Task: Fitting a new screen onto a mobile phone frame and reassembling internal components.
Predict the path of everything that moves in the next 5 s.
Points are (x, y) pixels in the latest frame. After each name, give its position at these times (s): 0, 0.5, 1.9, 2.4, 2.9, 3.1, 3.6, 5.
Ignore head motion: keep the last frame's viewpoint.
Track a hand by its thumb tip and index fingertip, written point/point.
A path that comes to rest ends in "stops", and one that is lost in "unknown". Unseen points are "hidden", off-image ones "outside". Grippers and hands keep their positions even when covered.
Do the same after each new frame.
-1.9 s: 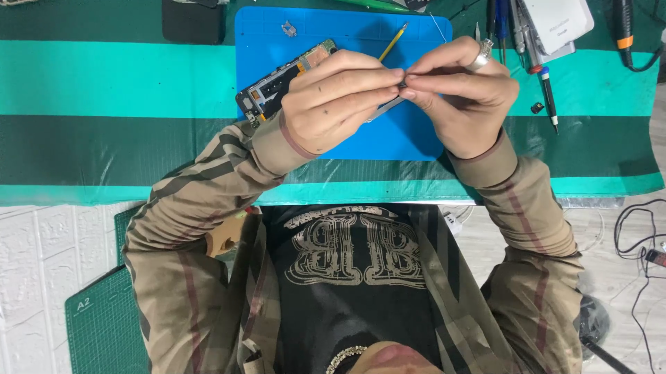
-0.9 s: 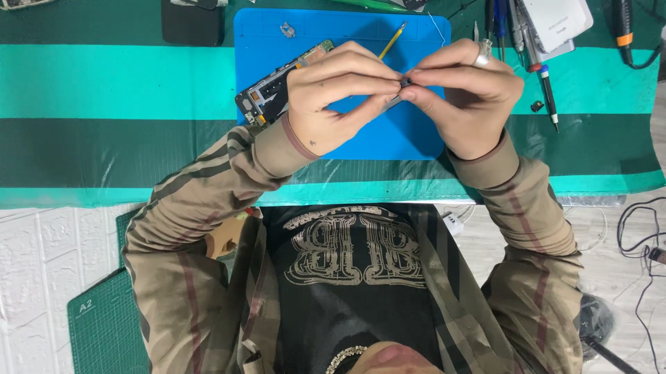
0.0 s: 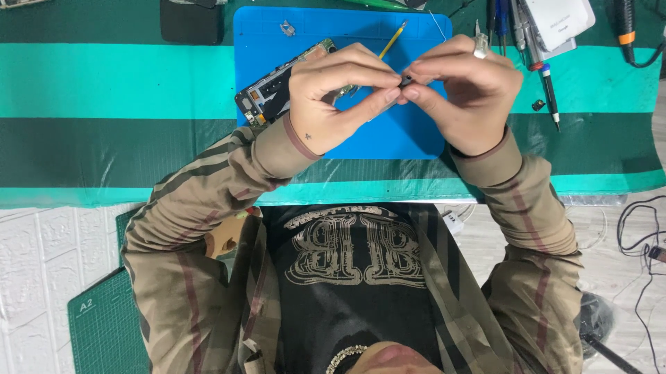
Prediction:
opened phone frame with circuit board: (281, 84) (281, 84) (281, 84) (281, 84) (281, 84) (319, 77) (332, 54) (325, 61)
tiny black phone component: (406, 80) (401, 85) (398, 73) (397, 87) (395, 74) (387, 78) (392, 66) (403, 61)
left hand: (398, 91)/(399, 85) (397, 91)/(394, 75) (390, 76)/(390, 75) (393, 89)/(393, 85) (354, 92)/(342, 17) (336, 110)/(325, 30) (348, 57)/(366, 9) (380, 61)/(390, 53)
right hand: (400, 88)/(413, 70) (396, 91)/(407, 78) (403, 77)/(418, 51) (389, 96)/(397, 82) (395, 78)/(398, 68) (383, 82)/(388, 73) (394, 72)/(393, 62) (400, 67)/(405, 60)

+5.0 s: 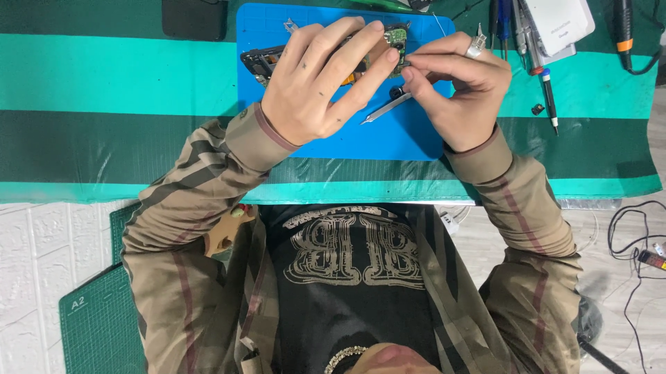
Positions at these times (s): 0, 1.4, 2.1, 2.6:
opened phone frame with circuit board: (331, 60) (341, 64) (381, 81) (378, 85)
left hand: (383, 61)/(394, 54) (381, 68)/(391, 73) (394, 104)/(368, 75) (389, 104)/(380, 89)
right hand: (402, 68)/(408, 61) (396, 77)/(403, 73) (390, 99)/(405, 78) (396, 92)/(404, 86)

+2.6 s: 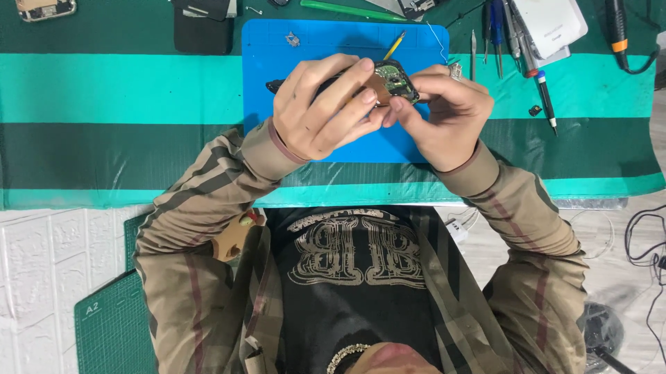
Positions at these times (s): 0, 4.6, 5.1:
opened phone frame with circuit board: (359, 83) (306, 95) (306, 95)
small silver metal bracket: (292, 39) hidden (327, 72)
right hand: (390, 96)/(397, 90) (465, 38)/(463, 39) (451, 42)/(445, 38)

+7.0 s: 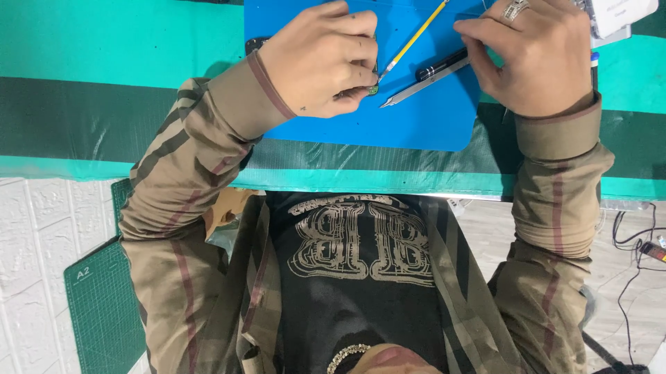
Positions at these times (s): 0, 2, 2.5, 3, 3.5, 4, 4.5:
black precision screwdriver: (443, 64) (465, 60) (501, 5) outside (550, 47) (553, 90) (537, 97)
right hand: (459, 28)/(462, 23) (487, 45)/(482, 37) (522, 10)/outside (500, 20)/outside (484, 59)/(652, 13) (489, 87)/(634, 71) (484, 92)/(613, 93)

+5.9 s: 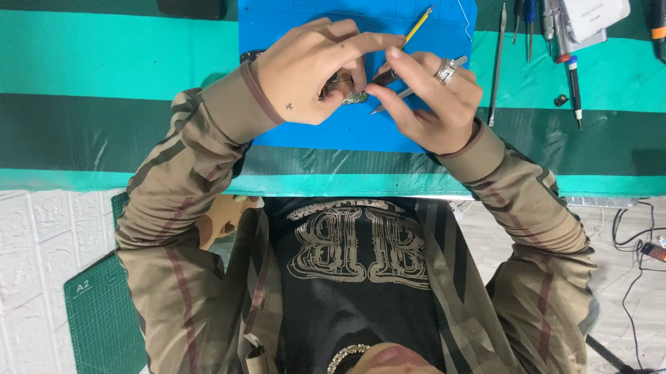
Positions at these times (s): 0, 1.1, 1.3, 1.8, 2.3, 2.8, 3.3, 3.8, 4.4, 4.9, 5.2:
black precision screwdriver: (385, 77) (373, 83) (375, 84) (372, 82) hidden hidden hidden (375, 74) (369, 81) (372, 77) (374, 75)
left hand: (351, 77)/(400, 46) (357, 79)/(395, 46) (363, 87)/(384, 62) (361, 77)/(384, 55) (367, 83)/(393, 51) (362, 82)/(392, 50) (364, 80)/(384, 57) (361, 82)/(370, 75) (365, 81)/(394, 51) (366, 84)/(396, 52) (370, 81)/(395, 56)
right hand: (367, 86)/(395, 58) (374, 90)/(375, 71) (376, 89)/(379, 69) (382, 81)/(374, 66) (365, 86)/(369, 74) (371, 87)/(366, 74) (371, 84)/(366, 73) (366, 85)/(376, 60) (373, 83)/(374, 65) (368, 85)/(374, 67) (371, 86)/(371, 71)

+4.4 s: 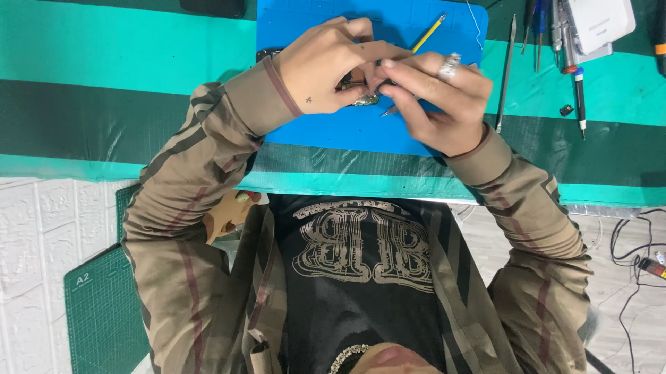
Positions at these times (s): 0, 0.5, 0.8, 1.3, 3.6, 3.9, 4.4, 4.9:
opened phone frame with circuit board: (349, 80) (349, 81) (349, 81) (351, 80) (330, 90) stops
black precision screwdriver: (383, 83) (387, 80) (389, 78) (393, 75) (460, 59) (470, 71) (459, 75) (449, 77)
left hand: (376, 85)/(406, 56) (377, 88)/(408, 58) (381, 85)/(407, 62) (369, 102)/(398, 56) (340, 7)/(337, 14) (385, 47)/(378, 57) (391, 59)/(380, 65) (388, 58)/(381, 63)
right hand: (387, 86)/(389, 68) (382, 88)/(390, 70) (385, 89)/(387, 74) (389, 82)/(400, 61) (462, 58)/(501, 36) (483, 80)/(539, 56) (465, 83)/(515, 62) (451, 85)/(498, 68)

